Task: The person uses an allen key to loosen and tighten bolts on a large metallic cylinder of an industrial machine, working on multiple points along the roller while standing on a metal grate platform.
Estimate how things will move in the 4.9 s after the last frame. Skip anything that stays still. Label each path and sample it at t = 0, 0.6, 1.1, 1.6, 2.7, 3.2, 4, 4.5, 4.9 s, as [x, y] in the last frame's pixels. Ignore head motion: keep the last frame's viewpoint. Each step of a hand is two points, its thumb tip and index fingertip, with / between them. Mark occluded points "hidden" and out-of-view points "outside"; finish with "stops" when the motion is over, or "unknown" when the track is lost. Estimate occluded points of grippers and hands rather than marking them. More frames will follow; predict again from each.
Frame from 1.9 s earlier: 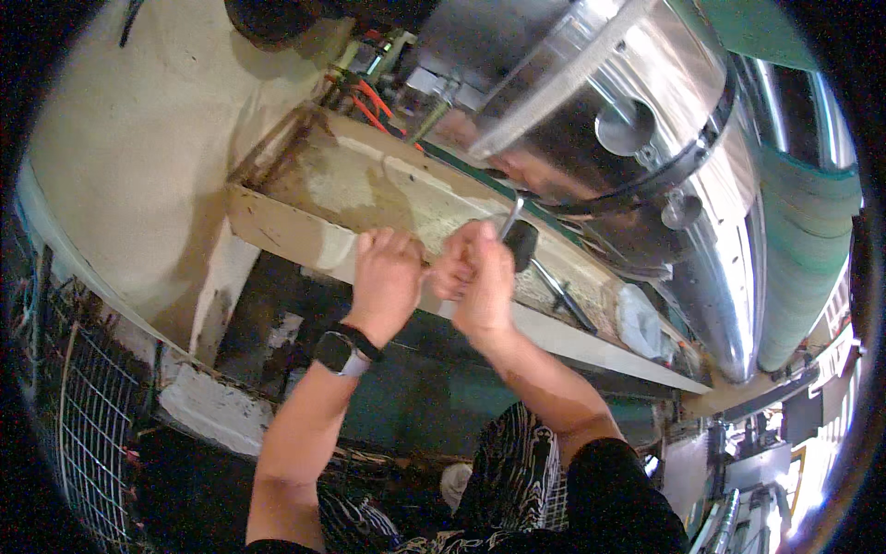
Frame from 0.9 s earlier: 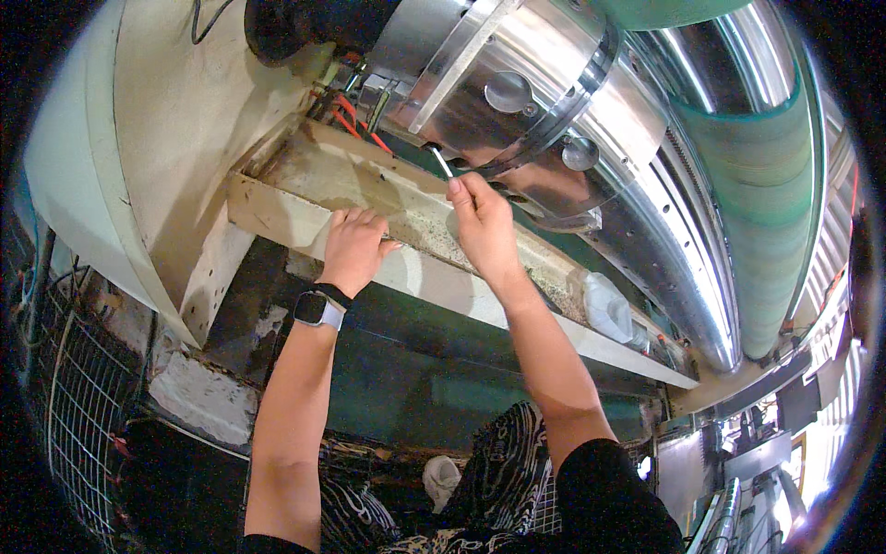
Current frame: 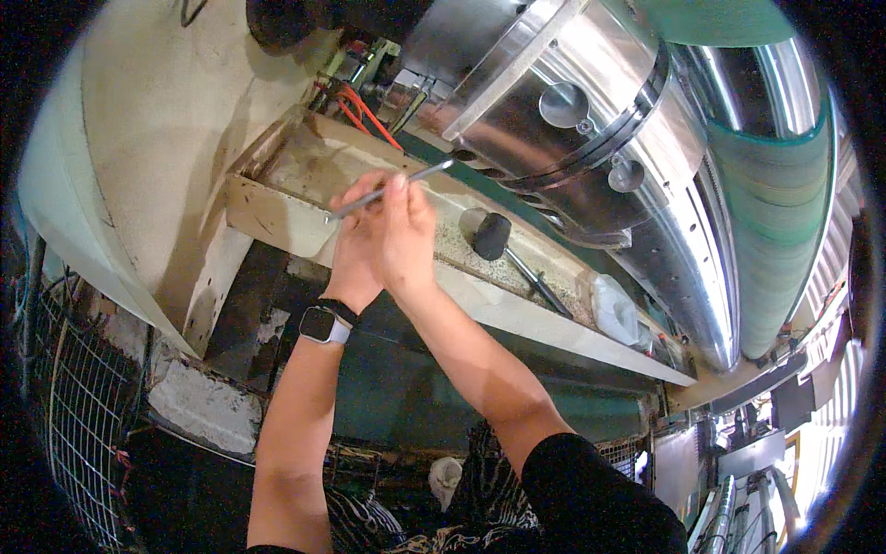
silver L-shaped allen key: [388, 190] [473, 178] [479, 174] [460, 177] [431, 186] [450, 202] [470, 184] [464, 193] [452, 186]
left hand: [396, 229]/[389, 208] [405, 247]/[394, 238] [407, 250]/[396, 235] [407, 249]/[394, 237] [391, 226]/[384, 213] [396, 251]/[379, 234] [394, 247]/[368, 229] [393, 254]/[370, 237] [391, 247]/[364, 224]
right hand: [393, 179]/[360, 188] [475, 189]/[466, 221] [478, 186]/[483, 208] [458, 185]/[438, 219] [392, 173]/[373, 208] [438, 231]/[423, 249] [475, 197]/[465, 233] [464, 203]/[453, 240] [460, 201]/[443, 236]

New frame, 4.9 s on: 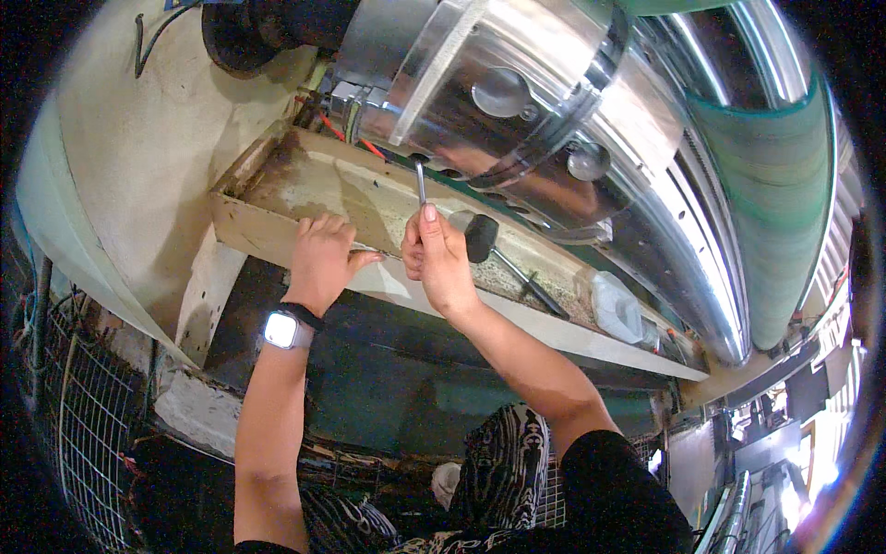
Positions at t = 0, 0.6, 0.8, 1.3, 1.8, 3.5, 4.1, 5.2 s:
silver L-shaped allen key: [422, 194] [458, 205] [462, 202] [463, 206] [469, 202] [512, 229] [517, 230] [433, 310]
left hand: [374, 258]/[347, 237] [373, 256]/[346, 239] [373, 256]/[346, 240] [375, 258]/[349, 238] [376, 259]/[351, 239] [366, 253]/[341, 236] [368, 255]/[343, 240] [328, 250]/[311, 239]
right hand: [430, 209]/[417, 245] [467, 216]/[457, 253] [470, 213]/[459, 250] [465, 216]/[452, 247] [474, 215]/[473, 246] [516, 249]/[513, 259] [521, 247]/[522, 256] [449, 331]/[449, 328]

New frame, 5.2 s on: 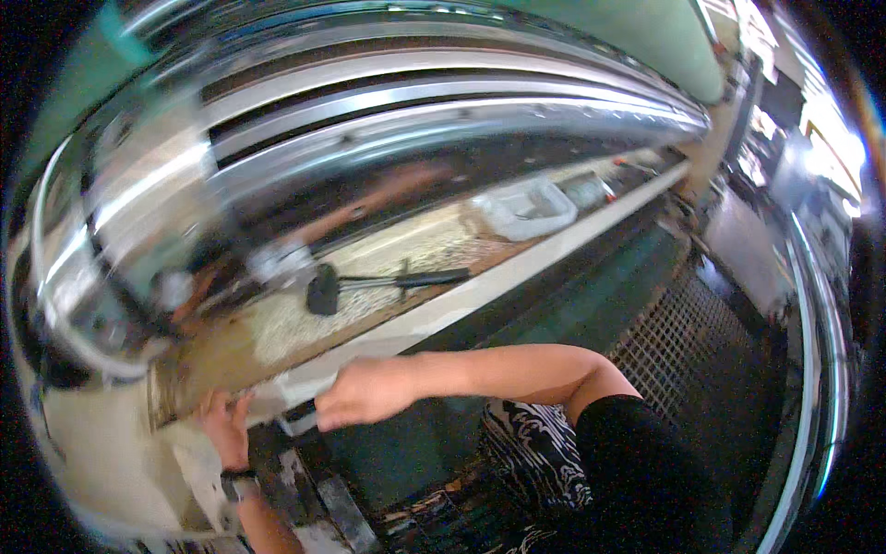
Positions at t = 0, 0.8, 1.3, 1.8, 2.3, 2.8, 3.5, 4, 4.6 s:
silver L-shaped allen key: [302, 411] [438, 373] [480, 449] [672, 514] hidden hidden hidden [762, 215] [717, 169]
left hand: [243, 399]/[228, 401] [244, 413]/[235, 405] [509, 366]/[495, 361] [724, 320]/[710, 322] [766, 262]/[756, 266] [773, 254]/[764, 255] [744, 213]/[736, 214] [704, 182]/[700, 183] [677, 182]/[672, 171]
right hand: [325, 420]/[336, 408] [454, 386]/[466, 386] [498, 464]/[498, 462] [675, 533]/[669, 526] [716, 426]/[702, 441] [760, 346]/[748, 367] [792, 278]/[791, 293] [767, 216]/[766, 221] [721, 173]/[720, 175]

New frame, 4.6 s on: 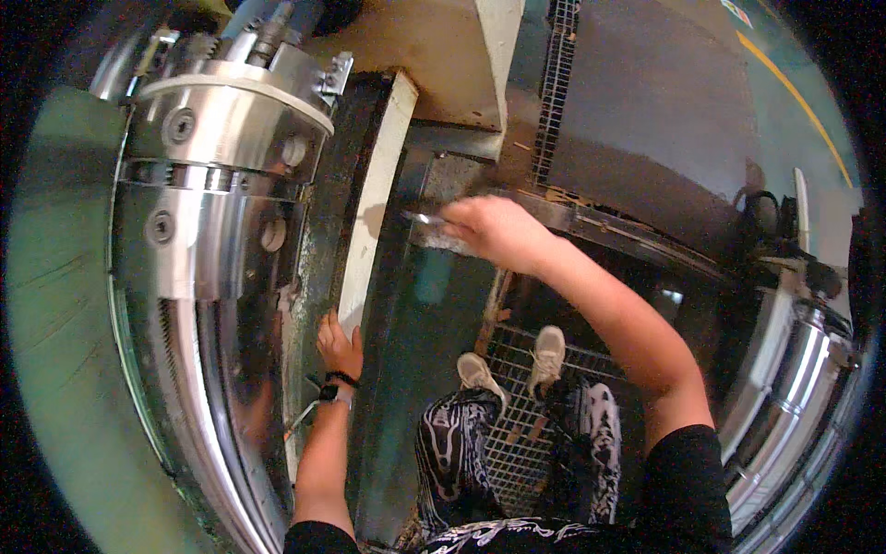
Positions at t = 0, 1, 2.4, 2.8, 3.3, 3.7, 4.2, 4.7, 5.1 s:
silver L-shaped allen key: [429, 220] [320, 142] [346, 131] [340, 134] [341, 128] [339, 147] [341, 146] [341, 132] [351, 128]
left hand: [355, 328]/[330, 311] [336, 309]/[329, 316] [336, 308]/[330, 318] [356, 265]/[348, 254] [324, 152]/[329, 126] [315, 139]/[322, 128] [317, 135]/[321, 127] [325, 136]/[333, 121] [326, 131]/[333, 122]
right hand: [452, 234]/[457, 226] [351, 139]/[342, 135] [342, 142]/[327, 141] [338, 146]/[325, 145] [335, 139]/[326, 134] [352, 139]/[343, 114] [362, 138]/[355, 125] [341, 150]/[353, 137] [338, 116]/[356, 128]

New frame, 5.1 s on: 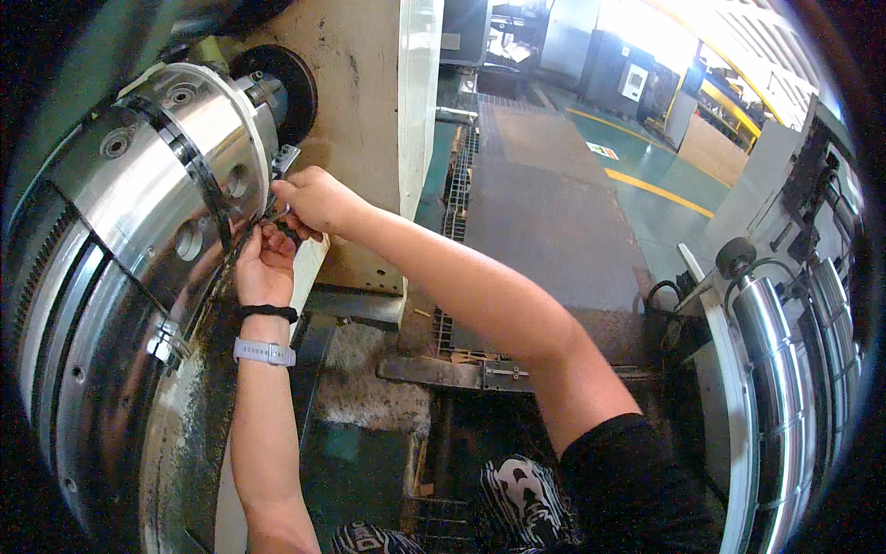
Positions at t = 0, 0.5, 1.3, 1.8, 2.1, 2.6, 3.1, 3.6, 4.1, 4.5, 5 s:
silver L-shaped allen key: [282, 212] [284, 230] [282, 245] [280, 253] [269, 238] [281, 247] [276, 236] [265, 237] [254, 234] [260, 236] [260, 242]
small dark bolt: hidden hidden hidden hidden [249, 346] [239, 385] [238, 388] [236, 389] stops
left hand: [254, 224]/[263, 217] [251, 233]/[262, 229] [246, 228]/[256, 228] [251, 263]/[271, 264] [244, 346]/[251, 349] [246, 383]/[234, 373] [250, 384]/[236, 375] [247, 382]/[234, 374] [246, 383]/[232, 376] stops
right hand: [277, 192]/[286, 216] [288, 235]/[305, 210] [298, 258]/[275, 236] [297, 262]/[277, 243] [274, 263]/[272, 234] [284, 269]/[272, 239] [276, 253]/[270, 226] [272, 220]/[251, 239] [255, 205]/[258, 231] [270, 227]/[248, 228] [262, 254]/[236, 246]

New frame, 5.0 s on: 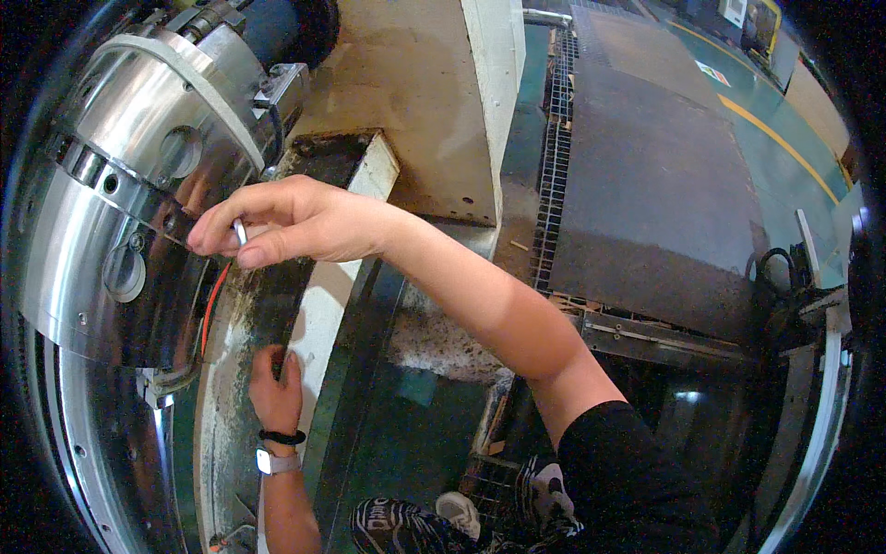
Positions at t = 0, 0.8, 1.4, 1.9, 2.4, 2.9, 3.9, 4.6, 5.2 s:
silver L-shaped allen key: [238, 230] [247, 217] [255, 207] [276, 208] [247, 211] [240, 230] [277, 217] [248, 276] [258, 264]
left hand: [291, 358]/[278, 350] [289, 358]/[280, 351] [287, 357]/[277, 351] [288, 357]/[278, 352] [287, 356]/[277, 351] [289, 358]/[279, 351] [294, 358]/[283, 353] [286, 351]/[280, 343] [228, 277]/[242, 246]
right hand: [235, 253]/[210, 241] [257, 199]/[221, 225] [234, 212]/[251, 223] [287, 160]/[255, 180] [256, 238]/[216, 208] [231, 283]/[233, 245] [270, 227]/[250, 222] [240, 291]/[233, 280] [244, 272]/[237, 259]

